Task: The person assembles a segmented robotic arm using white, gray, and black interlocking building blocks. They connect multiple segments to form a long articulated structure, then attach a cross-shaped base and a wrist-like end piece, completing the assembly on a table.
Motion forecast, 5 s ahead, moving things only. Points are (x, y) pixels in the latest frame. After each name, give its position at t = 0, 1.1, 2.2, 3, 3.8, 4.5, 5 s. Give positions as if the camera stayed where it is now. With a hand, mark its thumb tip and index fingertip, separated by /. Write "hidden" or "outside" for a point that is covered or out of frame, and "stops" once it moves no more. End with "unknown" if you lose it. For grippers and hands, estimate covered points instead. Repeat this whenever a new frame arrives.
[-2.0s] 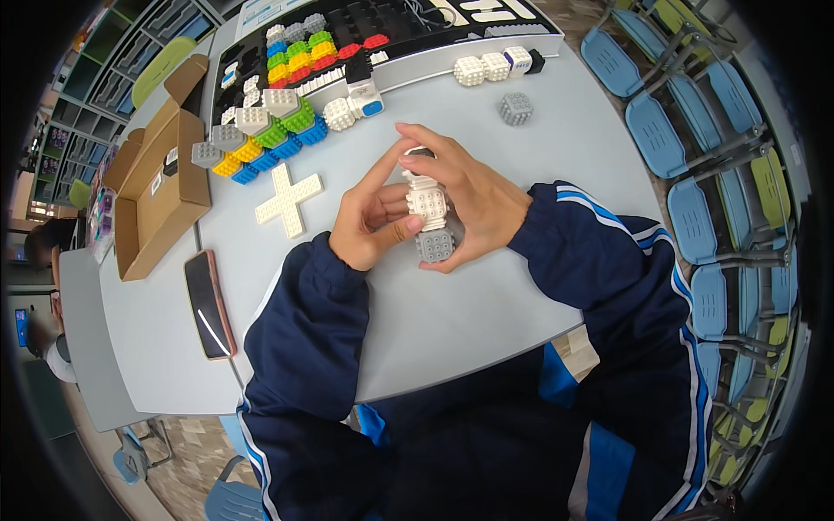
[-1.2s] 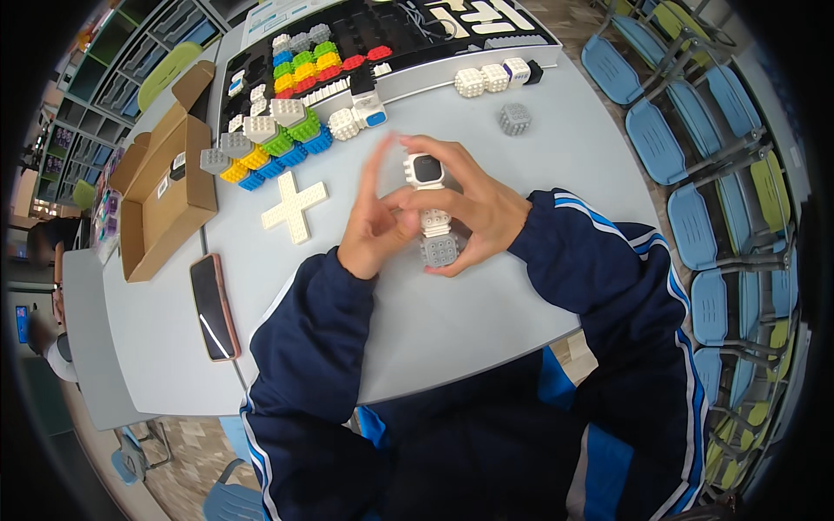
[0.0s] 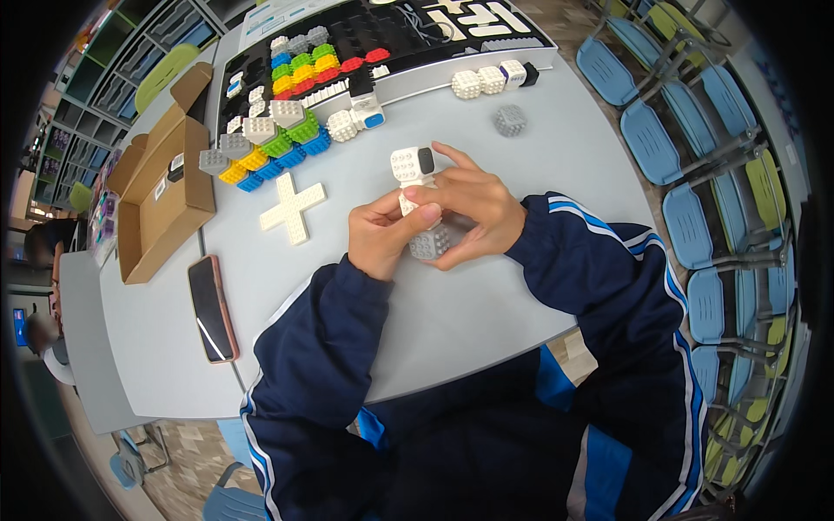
white and gray block chain with black-faced end module: (417, 202) (378, 168) (408, 181) (397, 175) (411, 190) (399, 175) (373, 171)
small white connector plate: hidden hidden (451, 123) (443, 225) (454, 238) (445, 218) (428, 206)
gray studded cube: (508, 120) (508, 120) (508, 120) (508, 120) (508, 120) (508, 120) (449, 224)
left hand: (431, 208)/(432, 186) (370, 177)/(384, 156) (421, 196)/(415, 150) (416, 190)/(405, 160) (434, 210)/(414, 181) (414, 186)/(401, 154) (386, 178)/(382, 157)
right hand: (432, 255)/(406, 193) (416, 92)/(409, 72) (474, 133)/(450, 114) (453, 223)/(448, 198) (467, 226)/(450, 204) (502, 156)/(503, 105) (465, 233)/(449, 203)

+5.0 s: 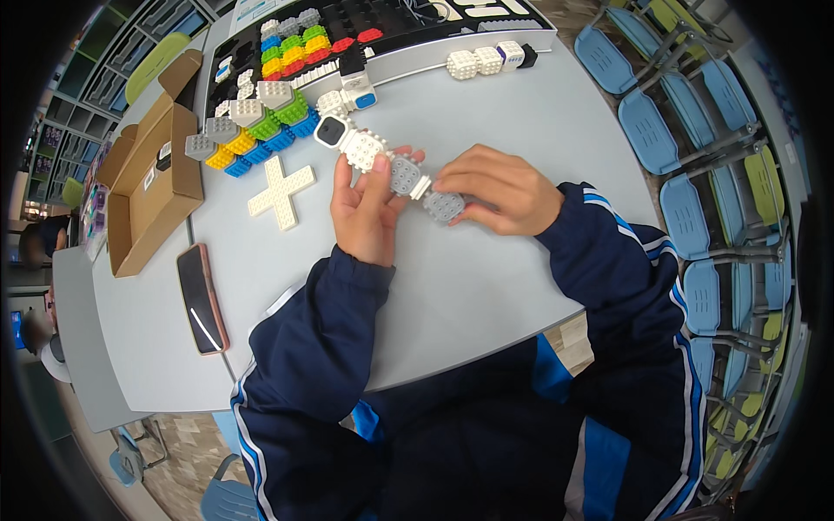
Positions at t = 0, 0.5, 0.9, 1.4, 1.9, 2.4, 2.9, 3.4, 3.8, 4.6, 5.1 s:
white and gray block chain with black-faced end module: (364, 151) (364, 151) (365, 151) (360, 148) (360, 148) (396, 151) (394, 149) (358, 150) (338, 150) (354, 145) (337, 150)
small white connector plate: (421, 188) (421, 188) (421, 187) (417, 186) (416, 186) (416, 214) (415, 214) (407, 198) (405, 196) (400, 192) (395, 182)
gray studded cube: (443, 204) (439, 200) (439, 199) (436, 200) (433, 200) (423, 234) (422, 235) (418, 215) (432, 183) (444, 141) (444, 141)
white studded cube: (461, 64) (461, 64) (461, 64) (461, 64) (461, 64) (461, 64) (461, 64) (461, 64) (461, 64) (460, 68) (414, 204)
left hand: (378, 158)/(374, 137) (387, 160)/(371, 138) (388, 161)/(374, 139) (383, 158)/(374, 140) (386, 158)/(373, 140) (399, 163)/(404, 143) (397, 163)/(405, 144) (407, 181)/(360, 138) (388, 170)/(346, 139) (395, 170)/(369, 137) (378, 163)/(341, 133)
right hand: (460, 216)/(443, 184) (458, 207)/(446, 180) (458, 206)/(449, 183) (456, 203)/(447, 183) (458, 202)/(443, 182) (433, 255)/(404, 158) (428, 247)/(401, 158) (427, 237)/(406, 165) (448, 197)/(430, 169) (454, 77)/(464, 52) (426, 229)/(419, 182)

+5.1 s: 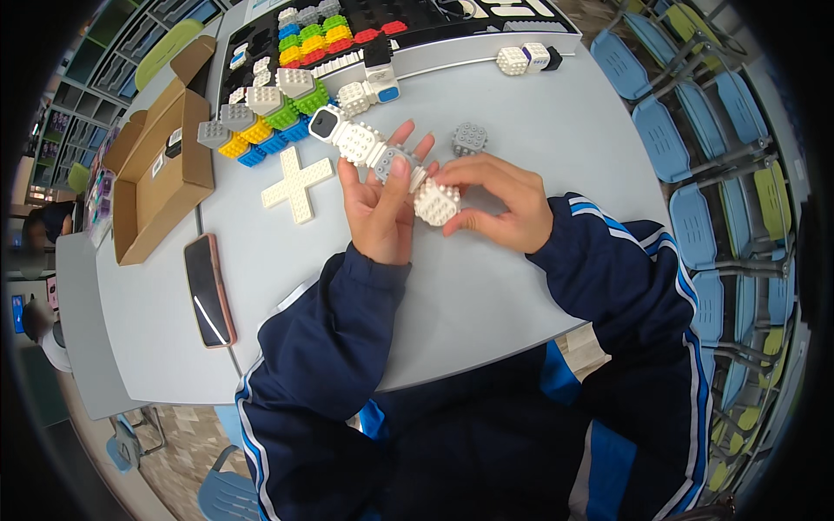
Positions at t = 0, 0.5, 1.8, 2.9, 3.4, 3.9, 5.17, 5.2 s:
white and gray block chain with black-faced end module: (358, 143) (358, 144) (423, 159) (355, 133) (363, 133) (343, 142) (350, 164) (350, 162)
white studded cube: (437, 203) (438, 198) hidden (415, 178) (421, 178) (417, 177) (435, 204) (435, 202)
small white connector plate: hidden hidden hidden hidden hidden (465, 50) (457, 213) (457, 211)
left hand: (402, 159)/(362, 126) (408, 165)/(362, 129) (448, 192)/(400, 140) (404, 157)/(385, 122) (414, 162)/(393, 118) (398, 156)/(377, 126) (419, 183)/(398, 154) (418, 183)/(397, 154)
right hand: (447, 229)/(443, 181) (445, 216)/(441, 174) (412, 180)/(406, 139) (469, 55)/(469, 42) (395, 47)/(411, 46) (481, 54)/(468, 35) (466, 217)/(462, 196) (465, 217)/(462, 195)

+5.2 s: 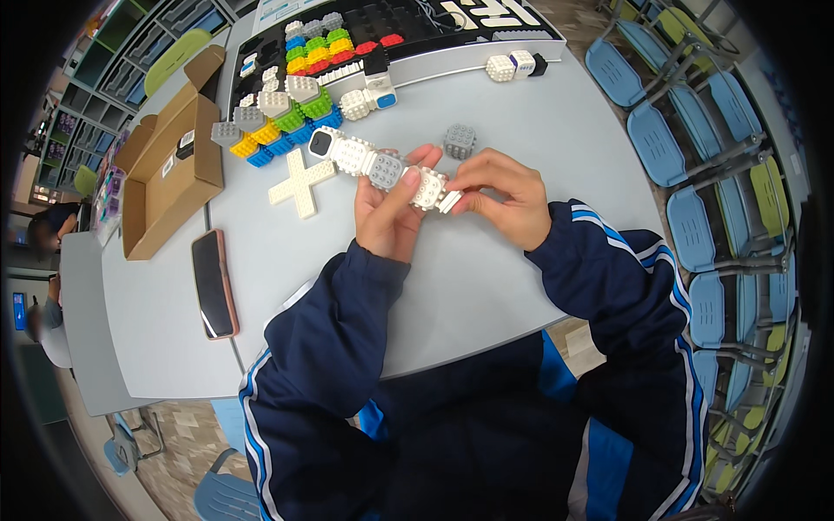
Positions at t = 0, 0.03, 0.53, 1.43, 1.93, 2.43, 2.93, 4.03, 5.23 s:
white and gray block chain with black-faced end module: (352, 156) (352, 155) (358, 150) (358, 145) (348, 175) (340, 201) (340, 198) (359, 190) (334, 198)
small white connector plate: hidden hidden hidden hidden (416, 168) (397, 167) (401, 171) (426, 184) (398, 179)
gray studded cube: (459, 141) (459, 141) (459, 141) (459, 141) (459, 141) (461, 135) (464, 148) (496, 186) (463, 166)
white studded cube: (427, 189) (427, 187) (431, 189) (429, 191) (437, 168) (418, 157) (423, 163) (449, 185) (420, 174)
small white connector plate: (450, 201) (449, 199) (447, 199) (443, 200) (459, 168) (438, 150) (445, 159) (474, 184) (442, 170)
left hand: (414, 173)/(395, 149) (413, 172)/(395, 148) (419, 173)/(408, 144) (412, 171)/(408, 143) (423, 178)/(403, 136) (417, 169)/(403, 139) (421, 170)/(410, 145) (440, 188)/(438, 160) (414, 174)/(403, 153)
right hand: (458, 205)/(453, 184) (457, 204)/(453, 183) (455, 195)/(432, 159) (443, 204)/(419, 161) (442, 199)/(431, 146) (463, 157)/(456, 117) (472, 165)/(460, 127) (464, 200)/(454, 152) (465, 193)/(466, 112)

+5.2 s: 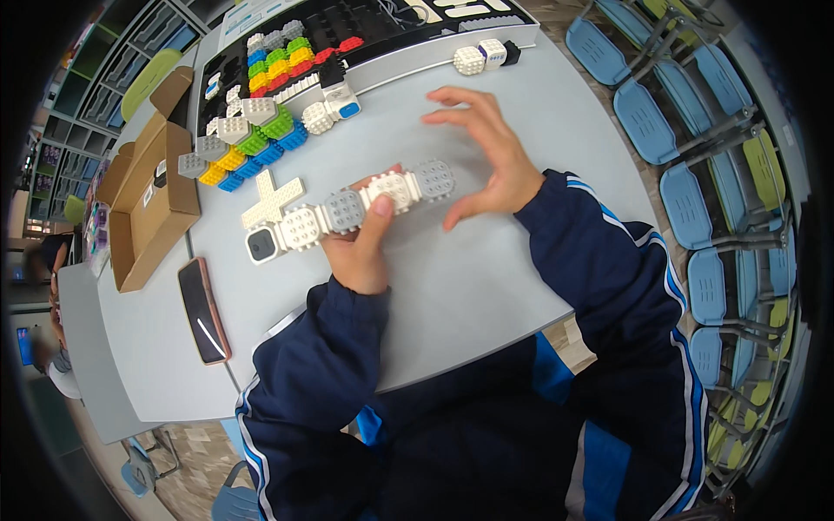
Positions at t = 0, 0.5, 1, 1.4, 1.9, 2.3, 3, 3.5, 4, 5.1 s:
white and gray block chain with black-faced end module: (302, 228) (278, 197) (284, 175) (285, 175) (289, 171) (289, 172) (350, 176) (401, 156) (401, 154) (317, 198)
small white connector plate: (366, 201) (343, 189) (347, 191) (348, 190) (352, 188) (354, 188) hidden hidden hidden (379, 200)
gray studded cube: (434, 180) (410, 188) (409, 208) (409, 207) (411, 207) (411, 207) hidden hidden hidden (449, 204)
white studded cube: (390, 193) (369, 190) (368, 196) (368, 195) (372, 194) (372, 194) hidden hidden hidden (401, 201)
small white connector plate: (412, 186) (390, 189) hidden hidden hidden hidden hidden hidden hidden (426, 203)
left hand: (381, 196)/(370, 172) (348, 181)/(360, 174) (393, 192)/(359, 161) (393, 190)/(361, 162) (397, 193)/(368, 168) (398, 195)/(370, 168) (414, 193)/(386, 153) (440, 205)/(434, 171) (437, 198)/(418, 159) (397, 215)/(371, 173)
right hand: (438, 209)/(431, 123) (425, 220)/(413, 169) (421, 239)/(420, 192) (425, 225)/(421, 188) (433, 168)/(433, 161) (429, 174)/(429, 167) (412, 229)/(409, 117) (364, 165)/(338, 144) (370, 156)/(344, 93) (443, 30)/(455, 15)

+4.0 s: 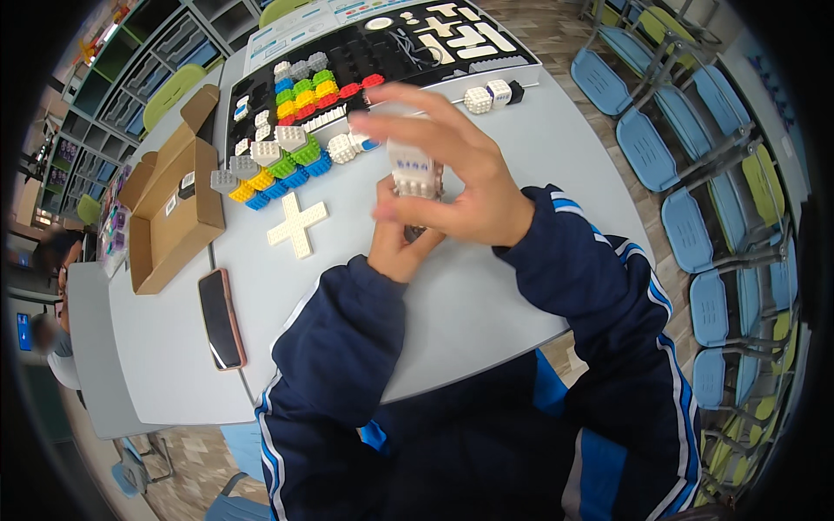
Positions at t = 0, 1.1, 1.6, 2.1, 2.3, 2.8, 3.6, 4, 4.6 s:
white and gray block chain with black-faced end module: (414, 186) (339, 222) (331, 219) (351, 218) (344, 216) (348, 213) (351, 215) (356, 202) (354, 198)
gray studded cube: hidden (456, 232) (442, 218) (456, 242) (448, 243) (443, 245) (444, 246) (447, 247) (442, 242)
white studded cube: hidden (414, 229) (402, 217) (423, 233) (415, 234) (409, 232) (418, 234) hidden hidden
small white connector plate: hidden (436, 230) (422, 218) (440, 239) (432, 238) (428, 238) (431, 239) hidden hidden
small white connector plate: hidden hidden hidden hidden hidden hidden (372, 82) (449, 128) (457, 248)
left hand: (446, 226)/(429, 191) (410, 241)/(387, 203) (393, 220)/(384, 203) (423, 238)/(320, 207) (418, 237)/(301, 207) (412, 235)/(331, 184) (424, 261)/(411, 208) (421, 256)/(449, 229) (426, 257)/(445, 221)
right hand: (393, 188)/(374, 134) (453, 69)/(464, 54) (464, 55)/(470, 62) (463, 61)/(477, 66) (463, 66)/(475, 67) (371, 92)/(367, 92) (376, 83)/(377, 77) (453, 142)/(455, 123) (468, 254)/(461, 233)

